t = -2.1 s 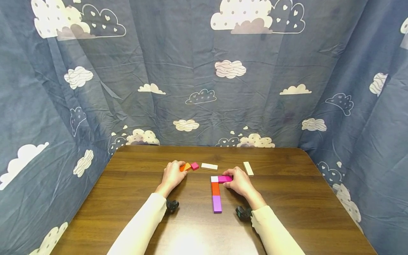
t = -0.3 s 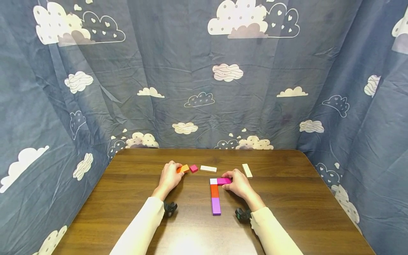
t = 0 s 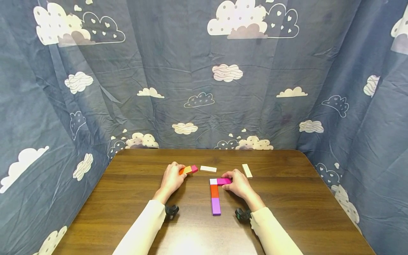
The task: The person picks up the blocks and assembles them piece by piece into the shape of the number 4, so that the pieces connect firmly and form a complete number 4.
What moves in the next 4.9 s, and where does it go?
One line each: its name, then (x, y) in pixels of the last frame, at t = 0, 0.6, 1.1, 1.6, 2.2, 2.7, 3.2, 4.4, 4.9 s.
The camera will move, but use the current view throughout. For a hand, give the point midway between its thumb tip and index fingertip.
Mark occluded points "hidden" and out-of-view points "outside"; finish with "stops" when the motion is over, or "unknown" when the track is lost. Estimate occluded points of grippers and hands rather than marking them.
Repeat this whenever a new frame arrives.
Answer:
long orange block: (185, 171) (195, 177) (199, 181) (202, 182) (203, 182) stops
left hand: (192, 170) (201, 176) (206, 179) (208, 180) (209, 181) (210, 181) (210, 181) (207, 178) (213, 184)
right hand: (228, 182) (228, 182) (228, 182) (228, 182) (229, 182) (229, 182) (229, 181) (230, 173) (224, 166)

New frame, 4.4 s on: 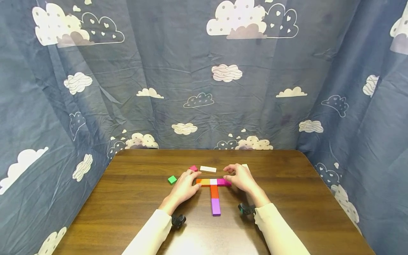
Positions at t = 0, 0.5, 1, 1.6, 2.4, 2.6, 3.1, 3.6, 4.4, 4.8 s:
left hand: (207, 178) (212, 184) (213, 189) stops
right hand: (229, 173) (223, 166) (219, 166) (219, 170) (217, 165) (218, 163) (219, 160) (218, 161) (216, 166) (217, 167)

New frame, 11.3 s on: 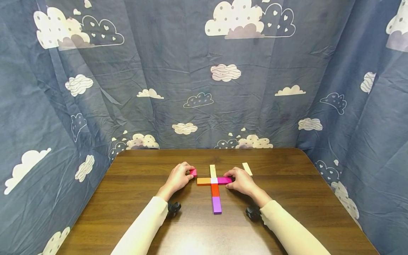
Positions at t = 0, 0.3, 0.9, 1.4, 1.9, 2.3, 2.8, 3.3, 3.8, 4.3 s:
small pink square block: (193, 173) (192, 177) (193, 181) stops
left hand: (200, 172) (200, 176) (200, 180) (200, 181) (200, 180) (200, 181) (201, 178) (203, 184) (206, 189) (206, 189)
right hand: (231, 181) (231, 182) (231, 181) (231, 181) (230, 181) (230, 181) (232, 178) (242, 163) (250, 164) (251, 167)

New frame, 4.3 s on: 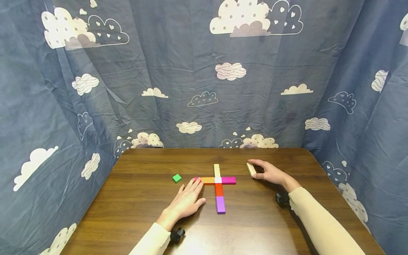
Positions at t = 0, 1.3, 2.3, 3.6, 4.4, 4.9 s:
pale wooden plank: (251, 170) (256, 169) (258, 167) (232, 158) (210, 159) (201, 162)
right hand: (255, 167) (258, 167) (261, 161) (237, 153) (215, 154) (206, 157)

